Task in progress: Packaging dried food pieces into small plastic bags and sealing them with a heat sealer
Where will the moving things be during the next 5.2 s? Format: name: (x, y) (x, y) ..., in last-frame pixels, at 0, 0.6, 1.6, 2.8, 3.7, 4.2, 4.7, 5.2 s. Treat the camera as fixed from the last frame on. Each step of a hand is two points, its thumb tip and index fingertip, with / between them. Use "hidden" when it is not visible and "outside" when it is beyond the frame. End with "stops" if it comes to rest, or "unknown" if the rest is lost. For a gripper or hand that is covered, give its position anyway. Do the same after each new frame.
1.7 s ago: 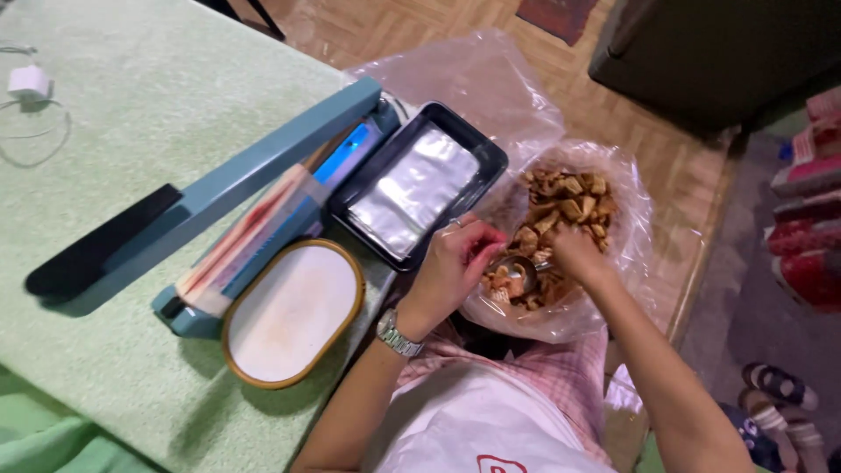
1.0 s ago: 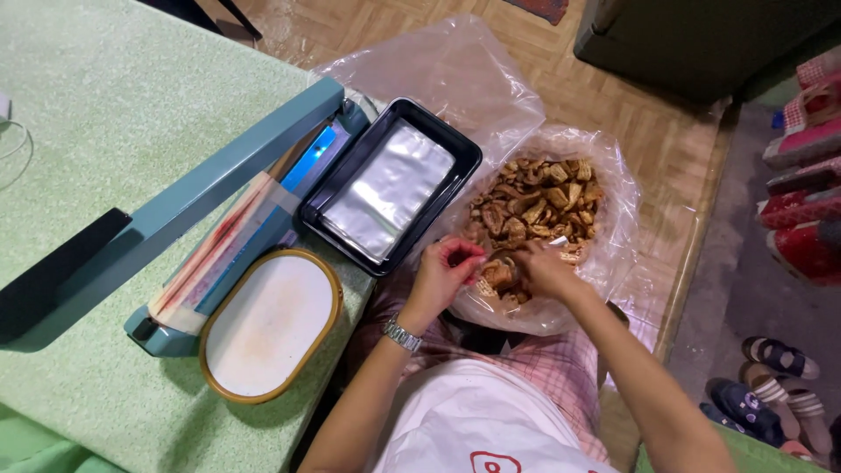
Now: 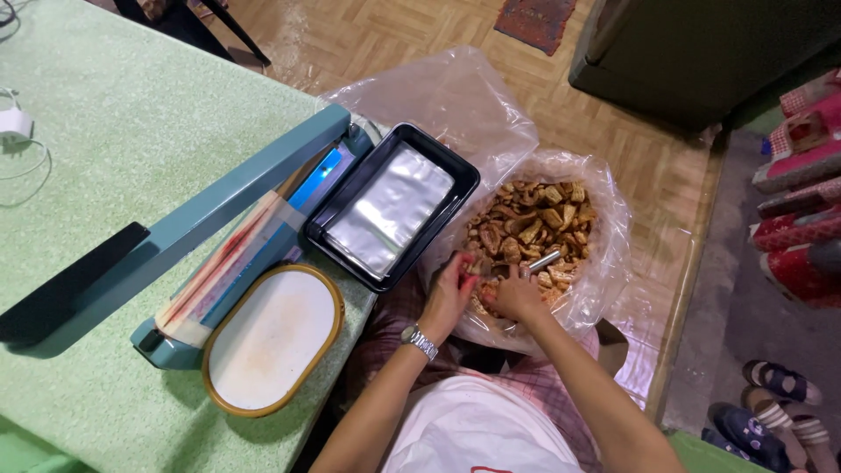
metal scoop: (505, 285) (505, 285) (505, 285) (504, 289) (496, 286) (498, 289) (526, 285) (555, 266)
small clear plastic bag: (470, 267) (474, 260) hidden hidden (454, 269) (456, 265) (451, 251) (474, 246)
left hand: (476, 278)/(476, 264) (476, 280)/(478, 281) (491, 278)/(480, 272) (493, 274)/(478, 277) (461, 258)/(456, 255) (457, 255)/(454, 247) (454, 245)/(452, 241) (479, 258)/(482, 251)
right hand: (480, 299)/(504, 292) (488, 302)/(498, 283) (494, 291)/(504, 266) (516, 283)/(515, 270) (518, 287)/(508, 275) (516, 294)/(510, 281) (543, 293)/(536, 283) (566, 288)/(558, 271)

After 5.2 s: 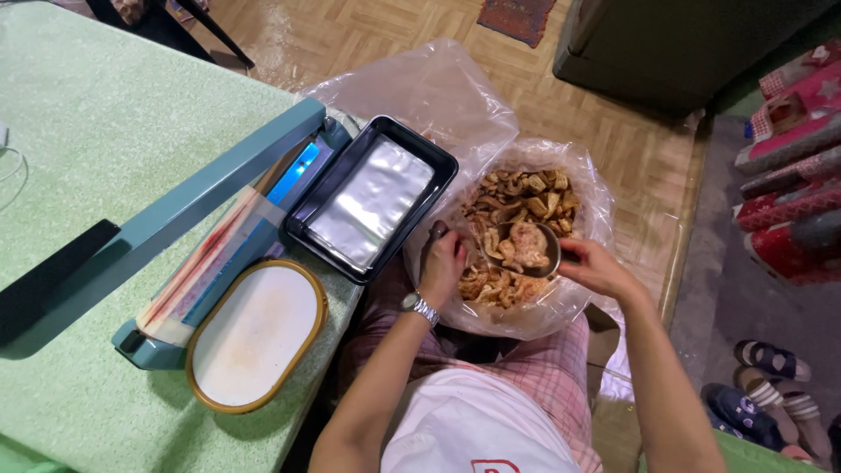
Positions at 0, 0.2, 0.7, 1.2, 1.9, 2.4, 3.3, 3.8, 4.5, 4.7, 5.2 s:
metal scoop: (535, 250) (530, 256) (529, 250) (522, 253) (540, 250) (500, 277) stops
small clear plastic bag: (459, 235) (474, 232) (492, 243) (497, 250) (484, 247) (488, 246) (509, 246) (525, 255) (519, 259) (516, 257) (512, 228)
left hand: (465, 247)/(467, 241) (475, 240)/(476, 234) (486, 242)/(488, 237) (484, 242)/(485, 236) (472, 248)/(472, 243) (478, 248)/(480, 233) (503, 314)/(521, 265) (514, 317)/(527, 268) (527, 313)/(529, 251) (517, 309)/(524, 253) (513, 296)/(510, 235)
right hand: (550, 272)/(542, 256) (565, 280)/(559, 265) (564, 277)/(562, 268) (561, 258)/(558, 269) (583, 265)/(580, 272) (498, 287)/(502, 253) (534, 232)/(533, 239) (557, 258)/(550, 244) (529, 269)/(541, 266) (539, 245)/(528, 249) (543, 226)/(549, 195)

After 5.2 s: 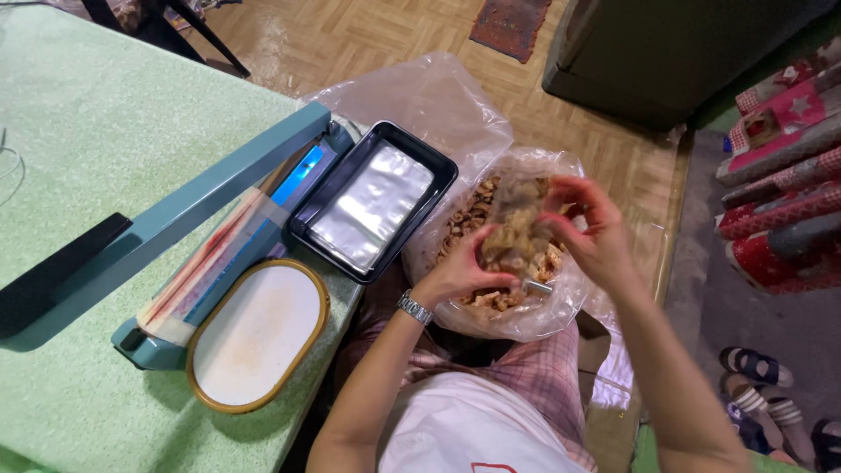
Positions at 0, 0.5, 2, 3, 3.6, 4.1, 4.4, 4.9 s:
small clear plastic bag: (516, 230) (501, 213) (489, 248) (491, 243) (409, 263) (208, 328) (203, 323) (218, 349)
left hand: (517, 296)/(513, 237) (536, 253)/(495, 188) (488, 286)/(476, 244) (502, 263)/(483, 222) (383, 309)/(365, 240) (189, 351)/(180, 309) (179, 326)/(174, 316) (170, 357)/(167, 380)
right hand: (547, 227)/(552, 197) (578, 220)/(530, 183) (571, 228)/(557, 224) (557, 253)/(510, 224) (449, 288)/(416, 231) (250, 312)/(222, 281) (236, 293)/(224, 281) (249, 305)/(263, 295)

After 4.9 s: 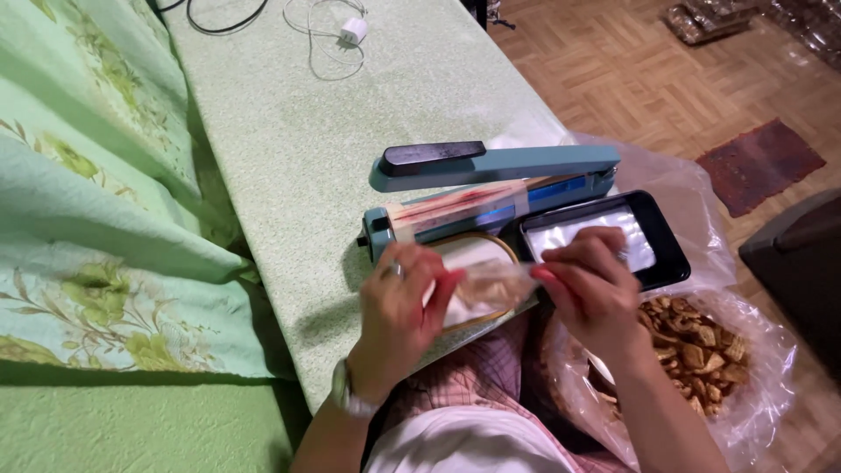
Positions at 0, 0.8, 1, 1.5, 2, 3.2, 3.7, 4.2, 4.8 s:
small clear plastic bag: (490, 285) (452, 261) (453, 261) (451, 256) (463, 273) (453, 261) (451, 256) stops
left hand: (461, 266)/(444, 279) (412, 212)/(396, 209) (418, 217)/(416, 201) (419, 211)/(426, 203) (417, 205)/(420, 199) (426, 156)/(416, 153) (435, 149)/(417, 152) (434, 149)/(414, 161) (455, 136)/(428, 139)
right hand: (535, 271)/(537, 270) (458, 202)/(461, 204) (462, 197)/(462, 199) (467, 188)/(464, 179) (381, 146)/(400, 107) (451, 120)/(437, 98) (467, 239)/(466, 239) (450, 243)/(451, 242) (455, 252)/(452, 240)

